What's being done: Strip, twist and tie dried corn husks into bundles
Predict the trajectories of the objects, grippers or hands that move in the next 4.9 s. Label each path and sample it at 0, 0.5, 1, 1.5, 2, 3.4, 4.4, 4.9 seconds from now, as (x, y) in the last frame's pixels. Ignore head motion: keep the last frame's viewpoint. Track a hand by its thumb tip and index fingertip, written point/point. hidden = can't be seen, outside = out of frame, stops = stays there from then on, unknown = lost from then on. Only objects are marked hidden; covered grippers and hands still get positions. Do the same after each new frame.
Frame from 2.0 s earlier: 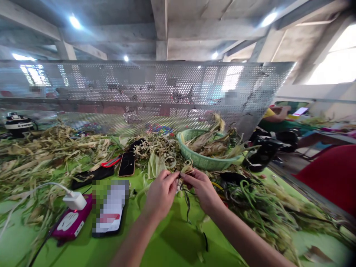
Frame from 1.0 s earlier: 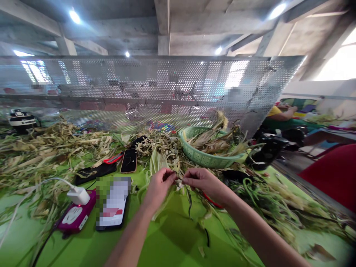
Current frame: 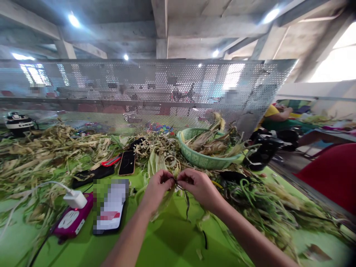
pale green corn husk bundle: (173, 187) (173, 187) (172, 191) (173, 190) (172, 191) (167, 190) (167, 191) (169, 198)
left hand: (175, 180)/(173, 178) (174, 184)/(175, 180) (171, 180)/(176, 177) (172, 179)/(177, 179) (170, 180)/(175, 178) (166, 171)/(165, 172) (169, 170)/(169, 172) (180, 181)/(178, 182)
right hand: (180, 181)/(179, 182) (179, 182)/(175, 180) (179, 184)/(178, 185) (178, 183)/(175, 180) (179, 180)/(180, 177) (178, 179)/(181, 182) (180, 174)/(183, 180) (181, 172)/(183, 178)

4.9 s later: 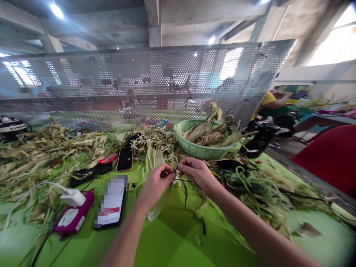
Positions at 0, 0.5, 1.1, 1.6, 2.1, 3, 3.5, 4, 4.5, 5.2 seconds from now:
left hand: (176, 173)/(175, 174) (174, 173)/(175, 174) (171, 170)/(173, 174) (172, 171)/(171, 171) (172, 171)/(173, 171) (170, 171)/(170, 170) (164, 171)/(166, 168) (163, 174)/(170, 176) (162, 176)/(169, 178) (167, 167)/(169, 171)
right hand: (178, 164)/(180, 169) (175, 168)/(177, 171) (174, 174)/(173, 175) (174, 176)/(175, 176) (176, 173)/(175, 172) (174, 176)/(175, 173) (178, 169)/(181, 172) (183, 163)/(186, 168) (182, 160)/(187, 168) (174, 172)/(175, 170)

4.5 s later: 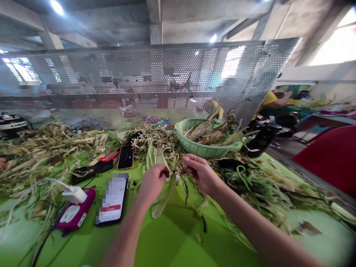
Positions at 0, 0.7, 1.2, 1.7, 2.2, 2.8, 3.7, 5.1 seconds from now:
pale green corn husk bundle: (167, 190) (168, 189) (166, 190) (165, 190) (159, 188) (158, 189) (156, 187) (153, 184)
red and yellow handled scissors: (214, 177) (214, 177) (214, 177) (214, 177) (214, 177) (204, 182) (215, 154) (175, 189)
left hand: (163, 174)/(170, 177) (168, 165)/(170, 170) (174, 171)/(174, 169) (174, 170)/(172, 171) (168, 166)/(167, 170) (168, 166)/(167, 168) (164, 164)/(162, 166) (154, 158)/(154, 161)
right hand: (183, 159)/(189, 167) (175, 170)/(176, 168) (179, 166)/(180, 164) (180, 164)/(182, 164) (202, 172)/(204, 176) (211, 182)/(201, 171) (217, 151)/(213, 142) (180, 193)/(176, 179)

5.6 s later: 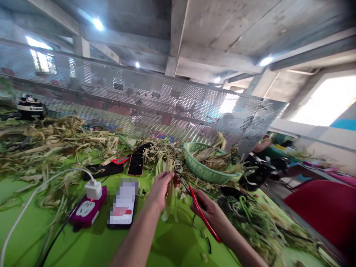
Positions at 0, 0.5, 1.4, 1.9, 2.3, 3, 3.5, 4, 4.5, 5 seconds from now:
pale green corn husk bundle: (171, 194) (171, 194) (172, 190) (184, 185) (195, 189) (189, 170) (200, 176) (204, 183) (203, 188) (199, 192)
red and yellow handled scissors: (195, 199) (193, 196) (209, 196) (226, 189) stops
left hand: (176, 173)/(175, 175) (175, 173)/(175, 174) (172, 170)/(168, 172) (176, 172)/(170, 169) (192, 188)/(195, 188) (184, 175)/(186, 180) (197, 188)/(197, 189) (197, 194)/(198, 197) (196, 193)/(198, 196) unknown
right hand: (190, 203)/(186, 189) (188, 203)/(186, 191) (206, 189)/(203, 185) (191, 191)/(189, 190) (199, 193)/(195, 190) (214, 184)/(211, 179) (211, 186)/(207, 179) (205, 191)/(202, 187) (200, 194)/(197, 193) (200, 195)/(193, 187)

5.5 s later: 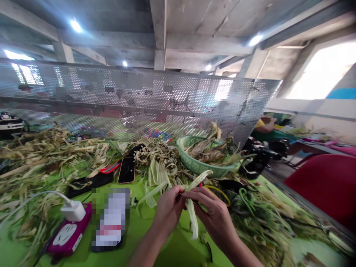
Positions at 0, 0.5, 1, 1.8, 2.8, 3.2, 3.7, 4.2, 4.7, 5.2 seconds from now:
pale green corn husk bundle: (189, 195) (189, 196) (187, 194) (178, 184) (188, 187) (193, 200) (181, 195) (177, 192) (175, 188) (161, 177)
thin dark husk strip: (191, 216) (191, 216) (191, 216) (191, 216) (191, 216) (191, 216) (191, 216) (191, 216) (191, 216) (191, 198)
left hand: (189, 192)/(189, 199) (189, 194)/(190, 198) (188, 195)/(189, 196) (182, 186)/(185, 189) (187, 190)/(190, 199) (200, 207)/(207, 217) (182, 186)/(186, 193) (177, 183)/(179, 190) (174, 180)/(179, 187) (160, 171)/(162, 175)
right hand: (192, 200)/(183, 195) (192, 201)/(182, 197) (190, 204)/(180, 198) (191, 210)/(181, 201) (196, 190)/(194, 185) (196, 190)/(198, 195) (190, 195)/(188, 192) (194, 191)/(193, 186) (181, 206)/(186, 211) (193, 196)/(191, 195)

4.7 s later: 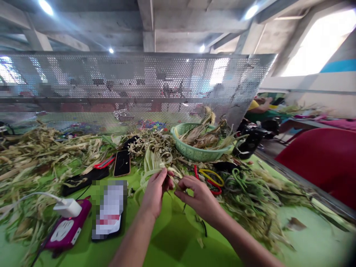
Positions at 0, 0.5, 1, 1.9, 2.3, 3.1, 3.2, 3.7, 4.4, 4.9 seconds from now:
pale green corn husk bundle: (169, 175) (153, 167) (154, 168) (164, 170) (173, 179) (170, 177) (170, 177) (166, 180) (169, 162) (160, 164)
thin dark husk strip: (185, 204) (186, 183) (174, 188) hidden hidden hidden hidden hidden hidden hidden
left hand: (167, 168)/(173, 174) (151, 161)/(154, 165) (155, 163)/(160, 167) (172, 173)/(175, 182) (173, 174)/(175, 180) (167, 169)/(168, 172) (166, 168)/(166, 170) (162, 167)/(164, 170) (171, 171)/(174, 174) (166, 167)/(167, 174)
right hand: (175, 192)/(181, 195) (188, 180)/(186, 180) (180, 188)/(175, 190) (173, 169)/(168, 163) (174, 181)/(173, 181) (171, 177)/(170, 177) (172, 175)/(171, 174) (172, 179)/(160, 177) (172, 168)/(176, 170) (170, 170)/(172, 174)

